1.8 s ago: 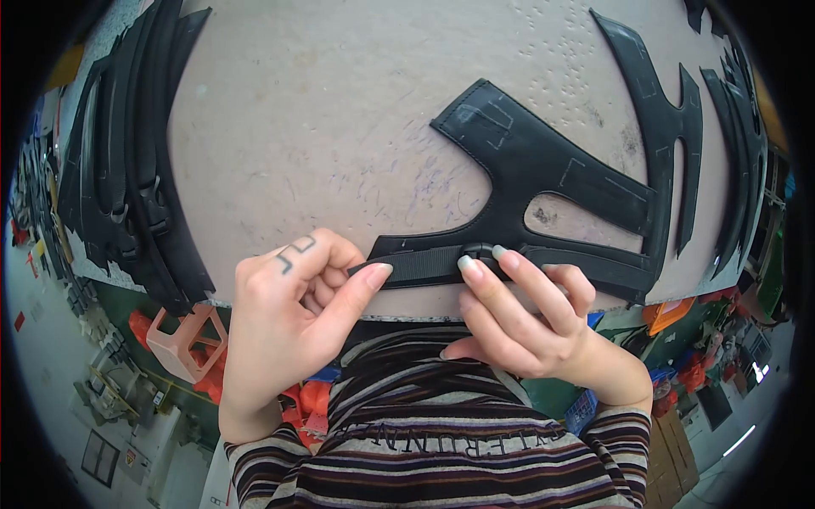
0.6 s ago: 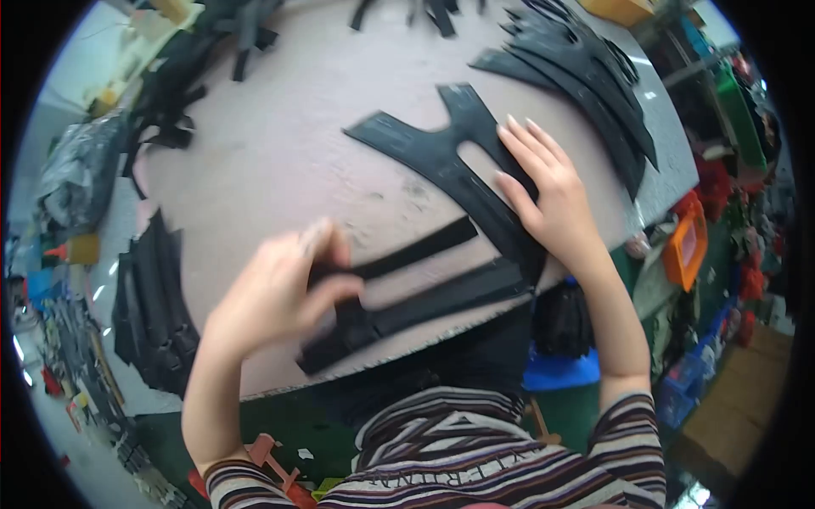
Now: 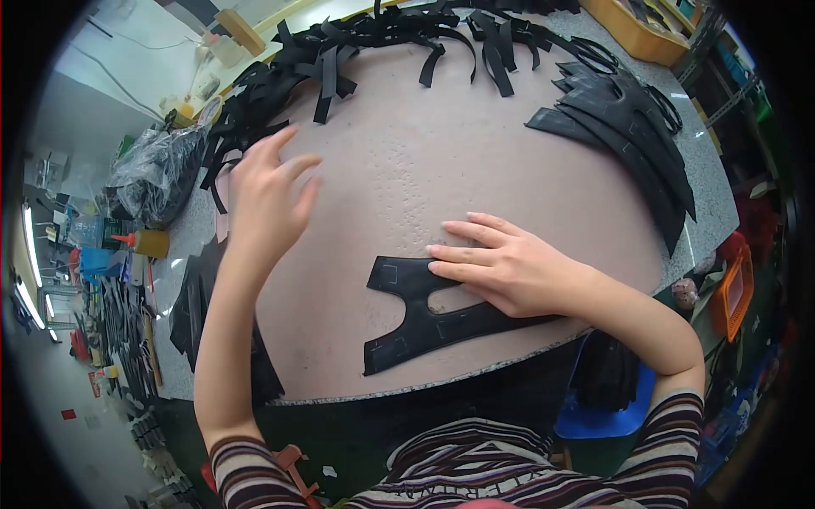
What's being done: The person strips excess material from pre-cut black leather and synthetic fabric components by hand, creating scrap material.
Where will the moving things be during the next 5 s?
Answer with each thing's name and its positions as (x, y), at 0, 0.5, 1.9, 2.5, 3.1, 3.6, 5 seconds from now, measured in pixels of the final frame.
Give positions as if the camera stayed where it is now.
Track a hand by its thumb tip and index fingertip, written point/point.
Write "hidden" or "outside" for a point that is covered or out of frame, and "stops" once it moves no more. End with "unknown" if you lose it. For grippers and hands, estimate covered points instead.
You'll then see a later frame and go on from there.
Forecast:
black webbing strap with buckle: (300, 363) (247, 343) (247, 343) hidden hidden hidden hidden
black webbing strap with buckle: hidden outside (452, 418) (432, 331) (446, 323) (472, 317) (431, 328)
left hand: (311, 181)/(312, 161) (262, 2)/outside (439, 426)/(439, 409) (414, 346)/(405, 326) (420, 353)/(448, 327) (427, 344)/(453, 324) (399, 347)/(407, 321)
right hand: (471, 286)/(440, 266) (422, 76)/(371, 128) (471, 418)/(488, 420) (473, 322)/(492, 317) (475, 325)/(494, 317) (553, 301)/(570, 309) (516, 358)/(532, 314)

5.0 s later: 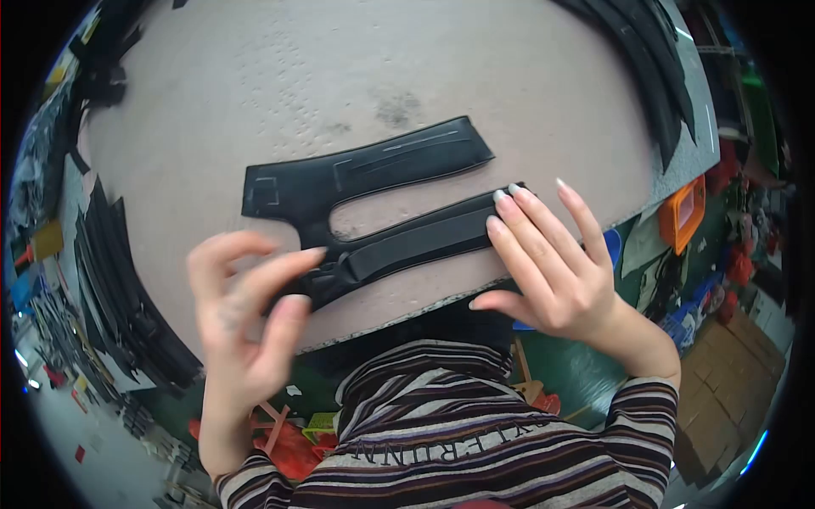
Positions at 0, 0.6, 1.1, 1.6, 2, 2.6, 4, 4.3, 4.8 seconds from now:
black H-shaped leather panel: (316, 223) (316, 223) (316, 223) (316, 223) (316, 223) (316, 223) (87, 270) (72, 300) hidden
black webbing strap with buckle: (341, 270) (340, 275) (343, 280) (330, 278) (328, 278) (327, 281) hidden hidden hidden
black H-shaped leather panel: hidden hidden hidden hidden hidden hidden (679, 18) (645, 1) (306, 235)
left hand: (300, 305)/(302, 264) (302, 304)/(286, 282) (291, 296)/(279, 299) (289, 294)/(274, 296) (270, 316)/(263, 324) (276, 348)/(266, 310) (125, 325)/(112, 292) (169, 314)/(146, 273) (187, 73)/(182, 53)
right hand: (475, 300)/(496, 232) (382, 323)/(378, 284) (384, 320)/(382, 284) (349, 358)/(360, 322) (339, 359)/(345, 317) (332, 326)/(316, 298) (454, 268)/(455, 236) (649, 26)/(649, 6) (397, 301)/(355, 281)

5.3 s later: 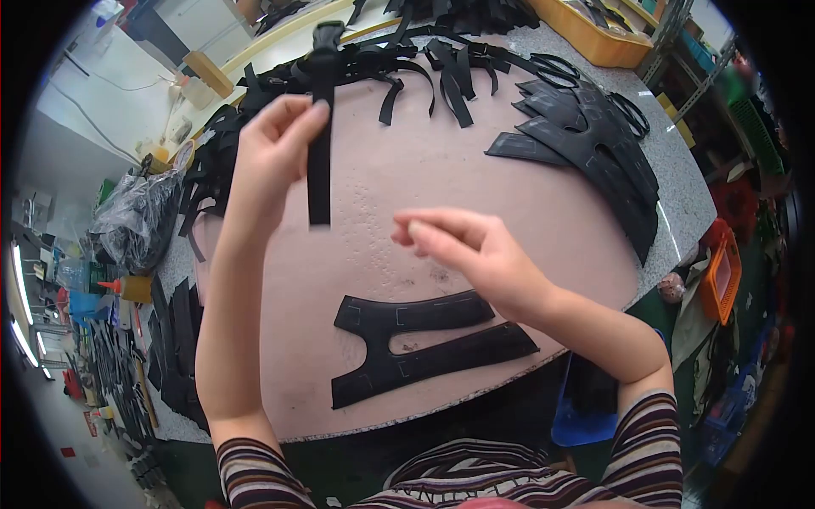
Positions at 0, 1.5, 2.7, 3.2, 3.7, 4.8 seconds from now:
black webbing strap with buckle: (321, 108) (428, 451) (398, 371) (405, 367) (427, 363) (438, 359)
left hand: (324, 108)/(326, 118) (415, 461)/(417, 444) (383, 381)/(378, 362) (404, 375)/(409, 368) (420, 394)/(440, 362) (421, 387)/(444, 356)
right hand: (416, 232)/(397, 219) (441, 449)/(457, 455) (447, 361)/(459, 357) (490, 350)/(500, 351) (518, 341)/(531, 344) (496, 397)/(506, 350)

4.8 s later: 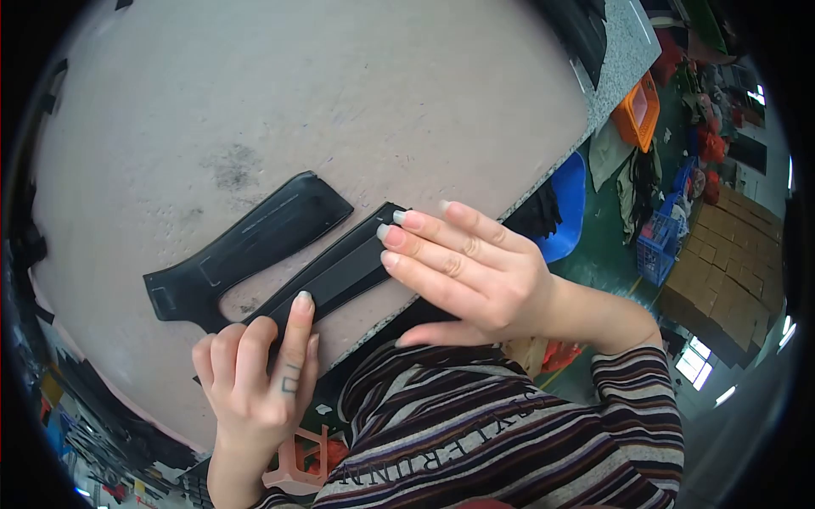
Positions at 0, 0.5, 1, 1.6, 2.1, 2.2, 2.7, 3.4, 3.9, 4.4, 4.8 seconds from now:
black H-shaped leather panel: (211, 309) (211, 309) (211, 309) (211, 309) (211, 309) (211, 309) (211, 309) (224, 296) (113, 403) (120, 410) (120, 410)
black webbing strap with buckle: (299, 300) (251, 350) (263, 356) (267, 347) (260, 345) (259, 344) (270, 336) (259, 333) hidden hidden hidden
black H-shaped leather panel: hidden hidden hidden hidden hidden hidden hidden outside outside (217, 319) (210, 351)
left hand: (300, 344)/(302, 300) (227, 403)/(204, 385) (261, 391)/(222, 385) (228, 378)/(224, 387) (222, 395)/(223, 405) (224, 395)/(224, 403) (261, 407)/(225, 378) (185, 302)/(149, 275) (123, 440)/(100, 437) unknown
right hand: (408, 332)/(396, 258) (334, 408)/(317, 379) (312, 365)/(304, 347) (302, 386)/(306, 349) (280, 418)/(283, 386) (277, 419)/(279, 387) (269, 402)/(227, 369) (348, 418)/(315, 408) outside (311, 349)/(255, 341) (238, 393)/(198, 341)

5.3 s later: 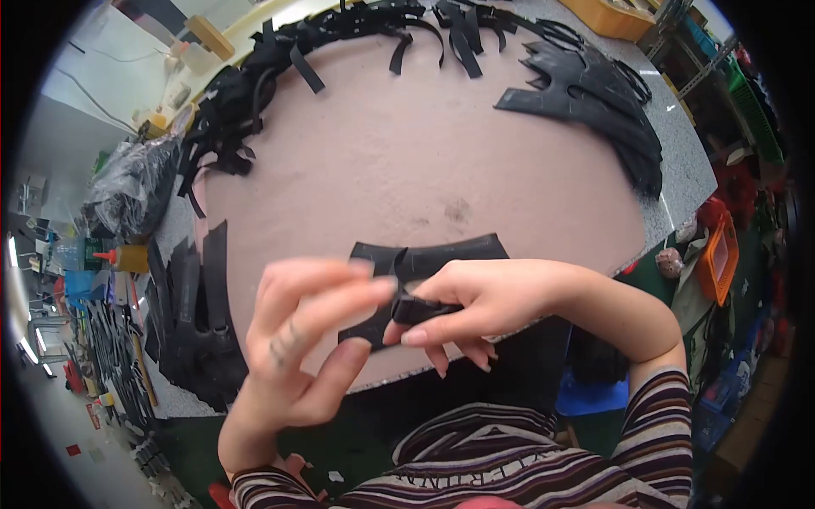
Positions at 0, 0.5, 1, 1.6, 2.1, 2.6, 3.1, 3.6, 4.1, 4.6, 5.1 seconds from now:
black webbing strap with buckle: (418, 307) (425, 371) (430, 403) (405, 355) (409, 321) (409, 317) (427, 313) (455, 308) (456, 308) (429, 313) (404, 325)
left hand: (356, 338)/(379, 283) (403, 375)/(406, 364) (421, 417)/(418, 401) (403, 374)/(400, 343) (395, 333)/(388, 314) (393, 331)/(387, 308) (410, 328)/(426, 320) (418, 335)/(447, 312) (417, 336)/(444, 313) (407, 331)/(422, 302) (381, 345)/(368, 316)
right hand: (407, 340)/(406, 344) (449, 379)/(451, 369) (446, 411)/(457, 400) (442, 352)/(443, 342) (445, 312)/(460, 309) (448, 308)/(462, 306) (522, 297)/(538, 304) (533, 295)/(545, 298) (488, 350)/(485, 325) (524, 344)/(525, 302) (451, 358)/(448, 347)

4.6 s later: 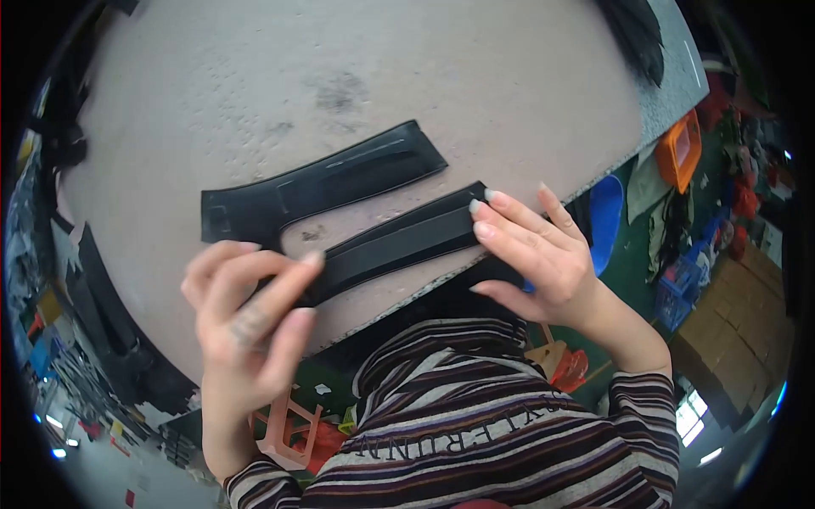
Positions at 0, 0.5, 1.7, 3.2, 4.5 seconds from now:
black H-shaped leather panel: (270, 239) (270, 239) (270, 239) (194, 327) (79, 403)
black webbing strap with buckle: (329, 272) (302, 289) (255, 307) (201, 366) (109, 409)
left hand: (303, 309)/(308, 266) (283, 319)/(249, 297) (258, 318)/(247, 315) (245, 351)/(232, 332) (188, 278)/(178, 267)
right hand: (482, 283)/(477, 226) (378, 326)/(370, 309) (331, 359)/(294, 311) (321, 346)/(258, 308) outside

